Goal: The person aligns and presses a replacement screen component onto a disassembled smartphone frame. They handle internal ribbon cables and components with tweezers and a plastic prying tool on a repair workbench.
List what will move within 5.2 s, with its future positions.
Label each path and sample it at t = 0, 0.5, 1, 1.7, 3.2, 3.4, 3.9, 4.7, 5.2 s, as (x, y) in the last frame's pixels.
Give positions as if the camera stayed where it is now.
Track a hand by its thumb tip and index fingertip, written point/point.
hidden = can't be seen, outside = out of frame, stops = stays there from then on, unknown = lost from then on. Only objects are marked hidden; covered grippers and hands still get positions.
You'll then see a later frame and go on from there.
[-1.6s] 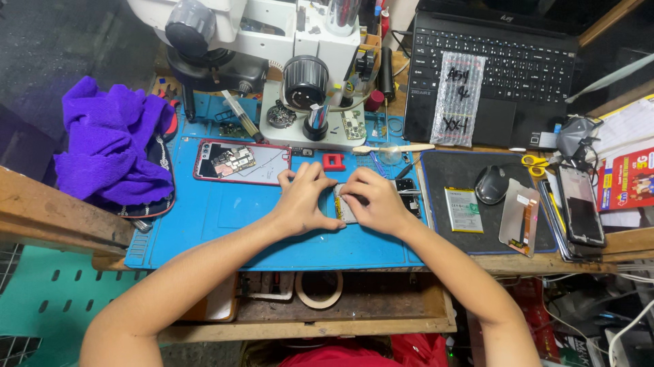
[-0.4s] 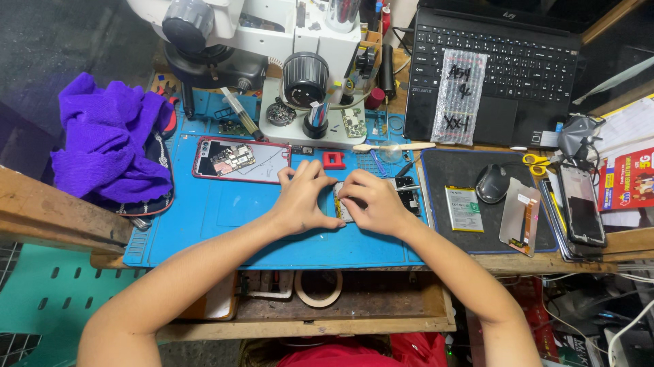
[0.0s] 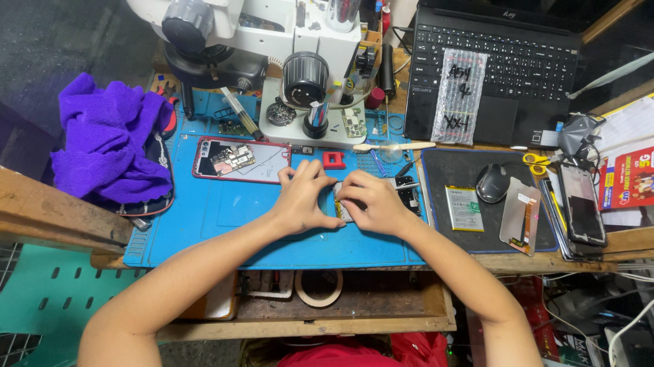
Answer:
right hand: (346, 201)/(342, 196) (346, 200)/(341, 196) (345, 198)/(341, 192) (347, 196)/(342, 191) (348, 208)/(343, 203) (348, 209)/(343, 204) (348, 220)/(342, 215) (347, 208)/(342, 203) (345, 208)/(342, 203)

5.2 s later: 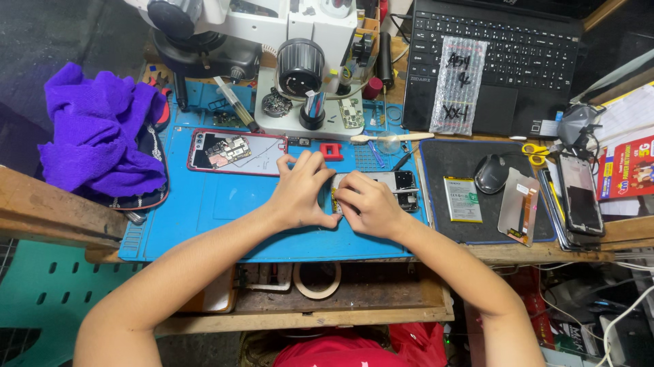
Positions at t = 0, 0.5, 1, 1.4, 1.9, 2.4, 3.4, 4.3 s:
thin metal prying tool: (395, 192) (390, 187) (396, 189) (395, 191) (394, 192) (392, 189) (398, 189) (389, 175)
right hand: (342, 202)/(339, 198) (342, 216)/(336, 211) (342, 203)/(338, 200) (342, 203)/(339, 199) (341, 203)/(339, 198) (340, 216)/(337, 209) (344, 205)/(340, 199) (348, 216)/(341, 210)

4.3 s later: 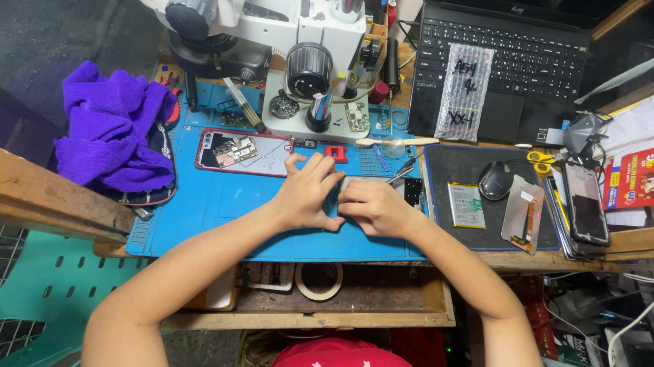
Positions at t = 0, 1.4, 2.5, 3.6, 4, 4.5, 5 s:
left hand: (338, 224)/(340, 176) (338, 223)/(340, 175) (343, 225)/(339, 185) (342, 225)/(344, 177) (344, 221)/(346, 168) stops
right hand: (352, 218)/(345, 212) (349, 218)/(343, 212) (347, 221)/(347, 210) (361, 209)/(360, 203) (354, 220)/(358, 209) (364, 217)/(359, 211) (384, 195)/(388, 173)

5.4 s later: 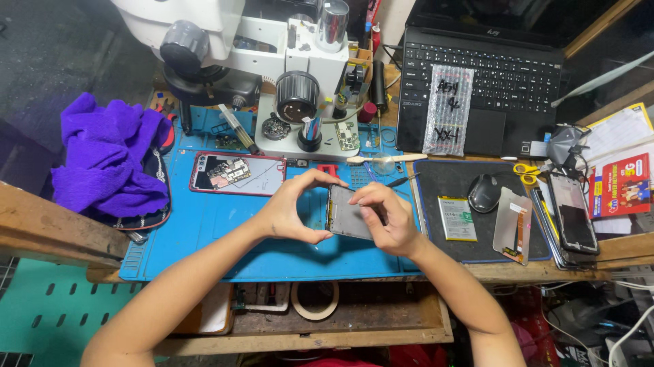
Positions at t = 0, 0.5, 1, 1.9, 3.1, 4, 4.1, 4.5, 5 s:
gray and black smartphone frame: (358, 215) (356, 214) (357, 215) (357, 218) (355, 226) (353, 234) stops
thin metal prying tool: (376, 207) hidden hidden hidden (376, 193) (365, 198) (357, 201) (380, 220) (373, 216)
left hand: (327, 236)/(338, 184) (327, 236)/(337, 186) (329, 235)/(338, 186) (325, 243)/(335, 194) (315, 239)/(344, 181) (311, 246)/(334, 192) (307, 247)/(332, 195) (300, 242)/(328, 194) (302, 217)/(328, 198)
right hand: (363, 207)/(362, 201) (336, 223)/(336, 216) (336, 221)/(337, 214) (341, 240)/(334, 234) (358, 203)/(358, 197) (354, 202)/(364, 181) (354, 204)/(356, 189) (324, 224)/(324, 217) (313, 230)/(313, 223)

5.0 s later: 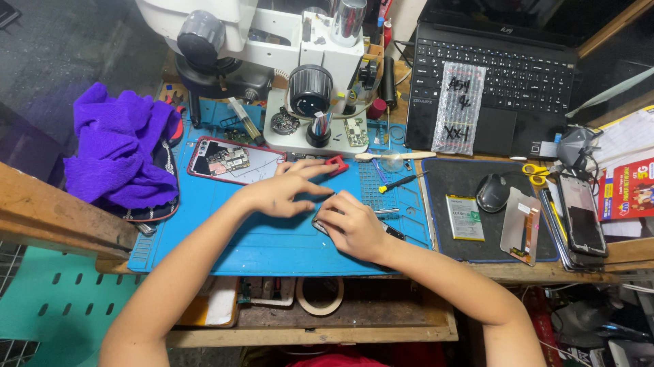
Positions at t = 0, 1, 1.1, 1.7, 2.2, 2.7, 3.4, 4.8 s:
thin metal prying tool: (379, 212) (377, 213) (377, 213) (372, 200) (374, 204) (376, 203) (374, 198) (368, 194)
left hand: (308, 212)/(334, 194) (319, 211)/(329, 197) (318, 211)/(329, 198) (315, 210)/(325, 200) (318, 210)/(328, 199) (319, 211)/(326, 199) stops

